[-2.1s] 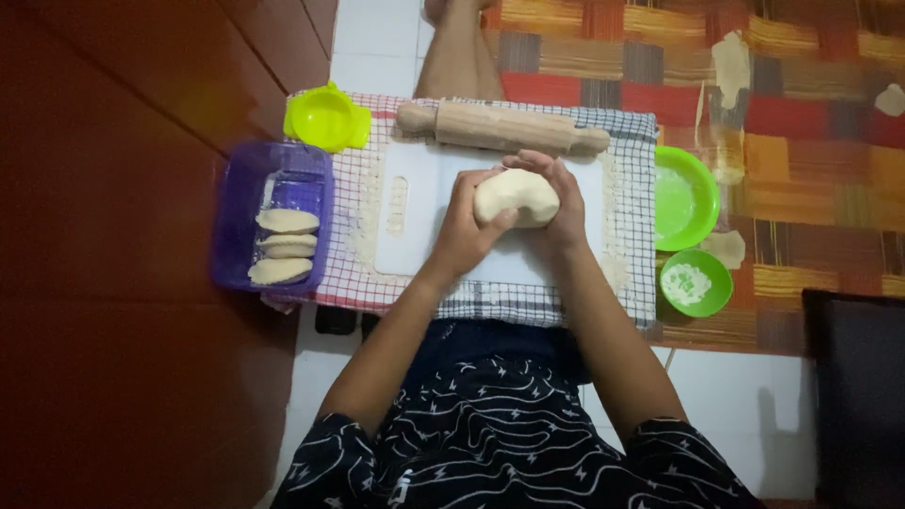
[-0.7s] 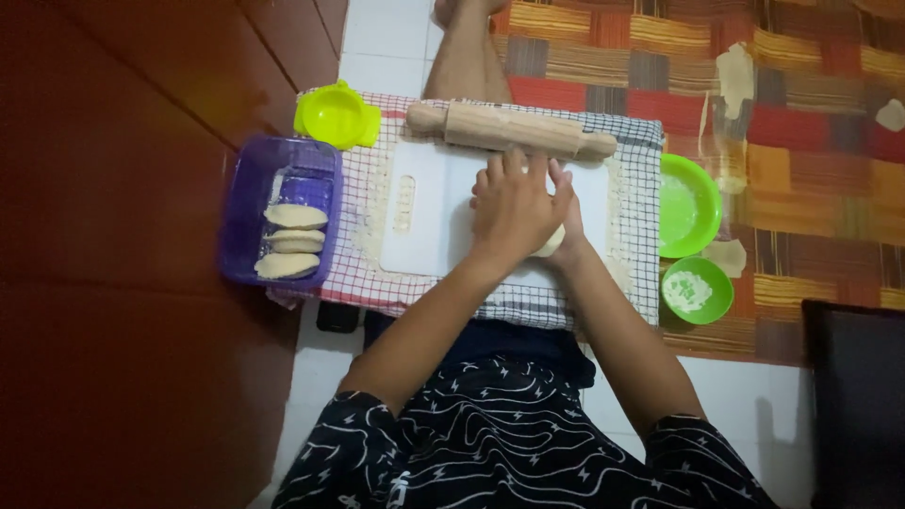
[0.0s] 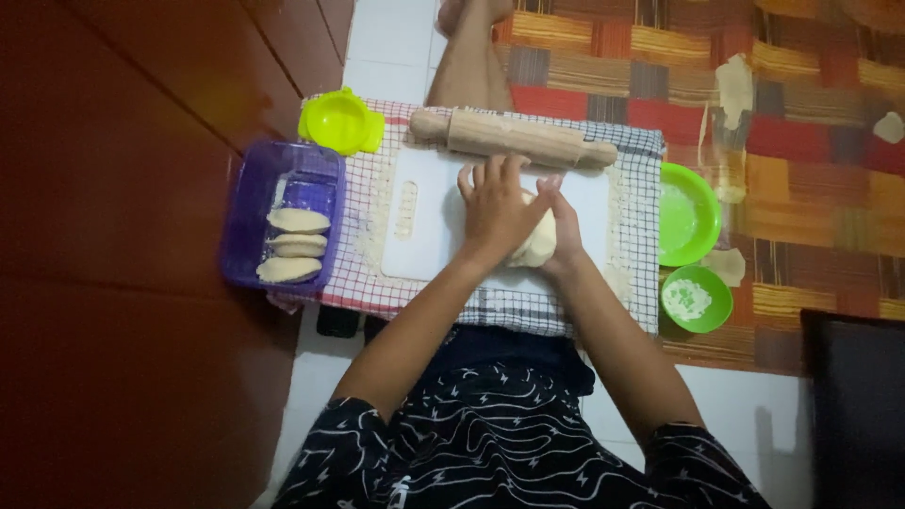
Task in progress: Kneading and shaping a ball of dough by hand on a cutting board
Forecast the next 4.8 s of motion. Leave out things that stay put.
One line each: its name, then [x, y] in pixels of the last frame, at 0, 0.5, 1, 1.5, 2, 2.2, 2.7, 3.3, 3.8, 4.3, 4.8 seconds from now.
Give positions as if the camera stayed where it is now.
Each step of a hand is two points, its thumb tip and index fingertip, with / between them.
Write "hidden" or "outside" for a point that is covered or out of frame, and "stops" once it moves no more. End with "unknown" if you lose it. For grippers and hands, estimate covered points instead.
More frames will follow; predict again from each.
ball of pale dough: [527, 230] [547, 213] [501, 221] [504, 220] [499, 218] [523, 199] [509, 200] [505, 203] stops
left hand: [551, 181]/[530, 160] [462, 156]/[471, 177] [487, 179]/[497, 163] [474, 169]/[478, 180] [492, 181]/[492, 176] [494, 185]/[497, 172] [504, 216]/[497, 163] [529, 225]/[496, 162] [520, 225]/[493, 156] [521, 207]/[495, 158] [495, 187]/[494, 159]
right hand: [558, 182]/[511, 187] [597, 172]/[544, 166] [517, 178]/[513, 152] [508, 196]/[514, 171] [480, 238]/[497, 188] [512, 208]/[525, 172] [548, 173]/[502, 185] [504, 184]/[507, 174] [504, 199]/[504, 173] [501, 198]/[509, 173] [517, 193]/[506, 166]

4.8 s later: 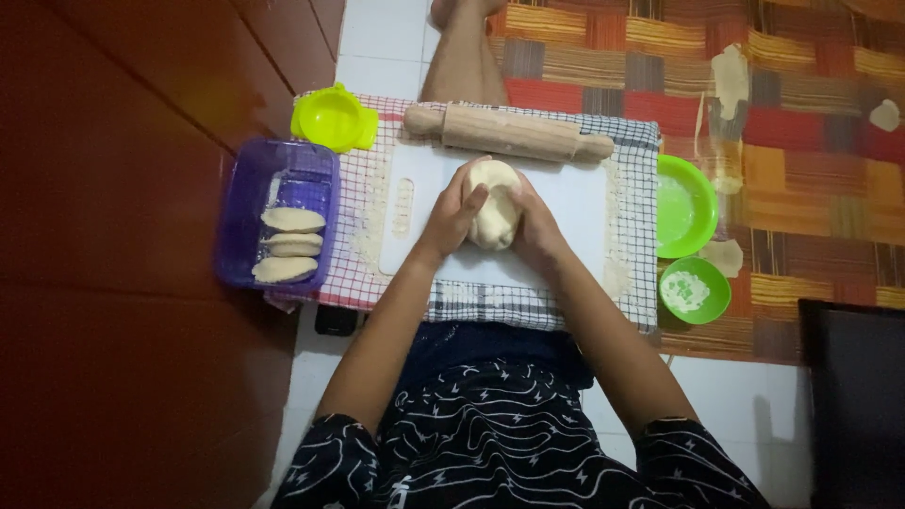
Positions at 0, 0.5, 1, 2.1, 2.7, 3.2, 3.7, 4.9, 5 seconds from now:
left hand: [489, 184]/[488, 156] [491, 187]/[490, 172] [504, 210]/[493, 174] [506, 213]/[491, 157] [487, 187]/[476, 153] [485, 190]/[483, 154] [448, 165]/[486, 152] [491, 200]/[506, 168] [482, 194]/[508, 171]
right hand: [511, 190]/[500, 163] [503, 202]/[501, 163] [500, 195]/[496, 162] [485, 216]/[483, 197] [517, 187]/[487, 176] [497, 198]/[491, 173] [501, 190]/[485, 172] [491, 201]/[493, 185] [493, 204]/[492, 184]

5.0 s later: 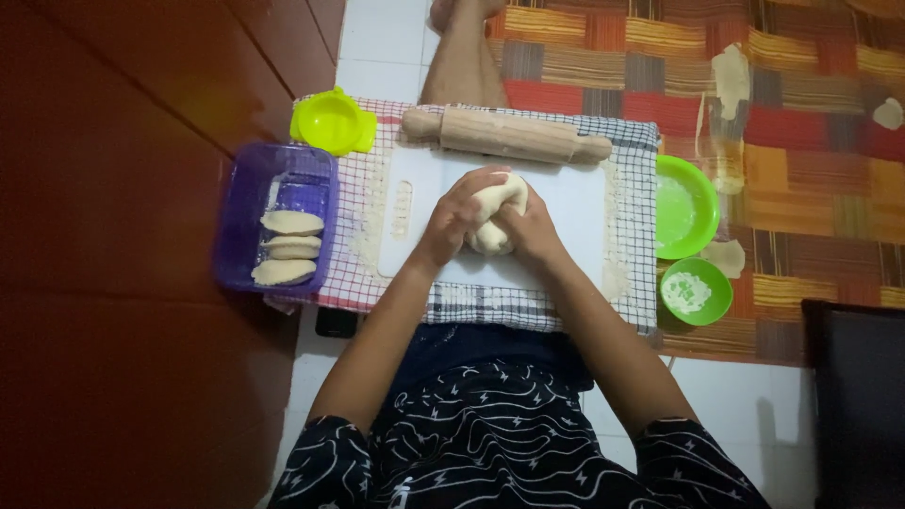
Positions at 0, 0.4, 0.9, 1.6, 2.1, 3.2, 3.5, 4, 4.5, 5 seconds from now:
ball of pale dough: [493, 211] [495, 209] [494, 210] [497, 211] [495, 201] [491, 206] [486, 206] [476, 205] [480, 206] [482, 213]
left hand: [482, 198]/[508, 175] [490, 202]/[483, 148] [508, 211]/[501, 167] [490, 209]/[472, 148] [493, 217]/[492, 155] [490, 187]/[488, 163] [492, 189]/[485, 159] [474, 183]/[477, 158] [480, 184]/[482, 171] [484, 188]/[486, 172]
right hand: [493, 208]/[493, 188] [503, 203]/[494, 184] [524, 192]/[498, 179] [500, 205]/[503, 168] [558, 170]/[512, 147] [501, 206]/[486, 177] [498, 209]/[490, 170] [536, 195]/[528, 159] [664, 279]/[667, 273] [635, 293]/[650, 281]

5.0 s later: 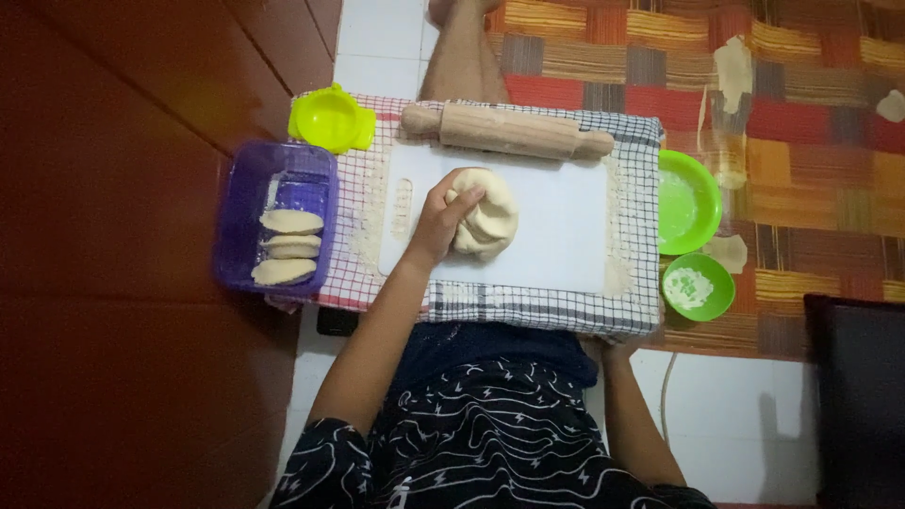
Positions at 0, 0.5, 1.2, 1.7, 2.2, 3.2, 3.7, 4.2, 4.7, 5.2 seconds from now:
ball of pale dough: [482, 213] [483, 212] [484, 212] [486, 213] [483, 211] [469, 195] [497, 195] [498, 197] [503, 196] [493, 194]
left hand: [483, 188]/[486, 173] [484, 188]/[485, 170] [482, 190]/[486, 170] [484, 191]/[487, 172] [493, 199]/[485, 173] [460, 185]/[457, 157] [500, 223]/[488, 153] [477, 208]/[484, 149] [504, 225]/[493, 151] [485, 191]/[478, 158]
right hand: [638, 292]/[653, 280] [659, 333]/[673, 325] [693, 366]/[705, 362] [698, 363]/[705, 361] [675, 311]/[677, 311] [470, 232]/[491, 165] [493, 196]/[497, 177] [507, 199]/[502, 167] [499, 200]/[502, 164] [504, 206]/[497, 152]

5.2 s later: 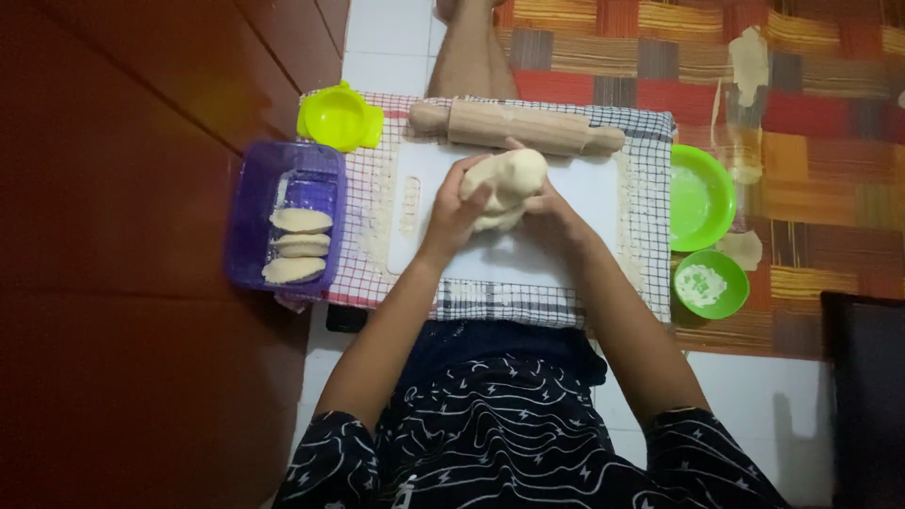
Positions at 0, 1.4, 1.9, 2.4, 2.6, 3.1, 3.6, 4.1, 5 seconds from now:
ball of pale dough: [502, 188] [484, 198] [486, 203] [487, 200] [489, 203] [492, 206] [483, 204] [488, 209] [469, 205]
left hand: [494, 184]/[487, 153] [474, 176]/[488, 147] [502, 203]/[484, 154] [494, 185]/[481, 158] [494, 184]/[482, 157] [503, 198]/[486, 151] [494, 204]/[481, 153] [500, 219]/[484, 154] [452, 194]/[462, 148]
right hand: [514, 200]/[506, 146] [519, 188]/[507, 145] [505, 203]/[486, 176] [503, 197]/[489, 177] [497, 210]/[489, 180] [491, 207]/[493, 183] [504, 190]/[481, 175] [492, 205]/[490, 184] [499, 212]/[471, 188]

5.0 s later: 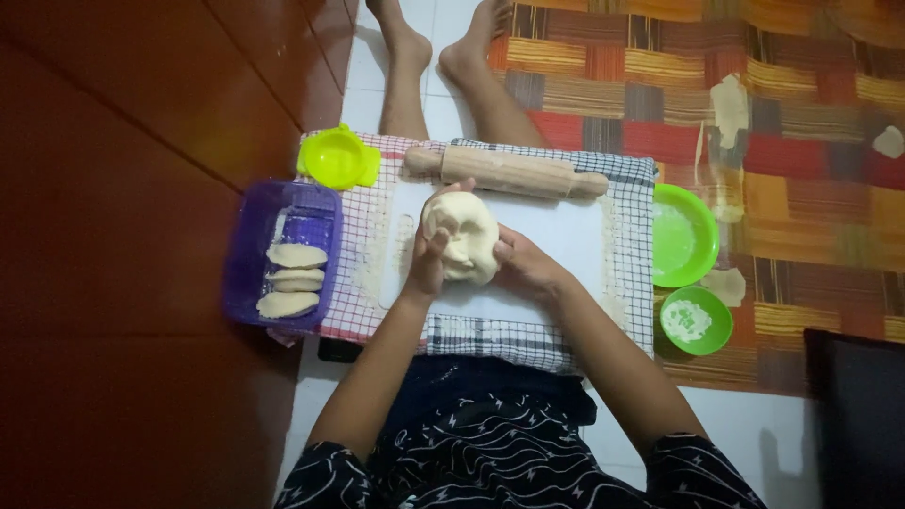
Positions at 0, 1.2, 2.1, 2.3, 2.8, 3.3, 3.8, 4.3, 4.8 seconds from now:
ball of pale dough: [461, 236] [495, 245] [499, 243] [496, 245] [493, 245] [495, 241] [493, 244] [478, 241] [471, 217]
left hand: [444, 227]/[454, 182] [532, 220]/[508, 189] [483, 198]/[484, 198] [454, 196]/[459, 207] [461, 200]/[475, 200] [468, 202]/[476, 187] [508, 247]/[500, 200] [477, 231]/[478, 201] [460, 226]/[458, 166]
right hand: [490, 243]/[464, 219] [509, 215]/[479, 222] [517, 200]/[491, 218] [514, 198]/[487, 220] [511, 197]/[483, 221] [515, 196]/[486, 216] [521, 196]/[482, 214] [515, 203]/[474, 197] [483, 249]/[467, 213]

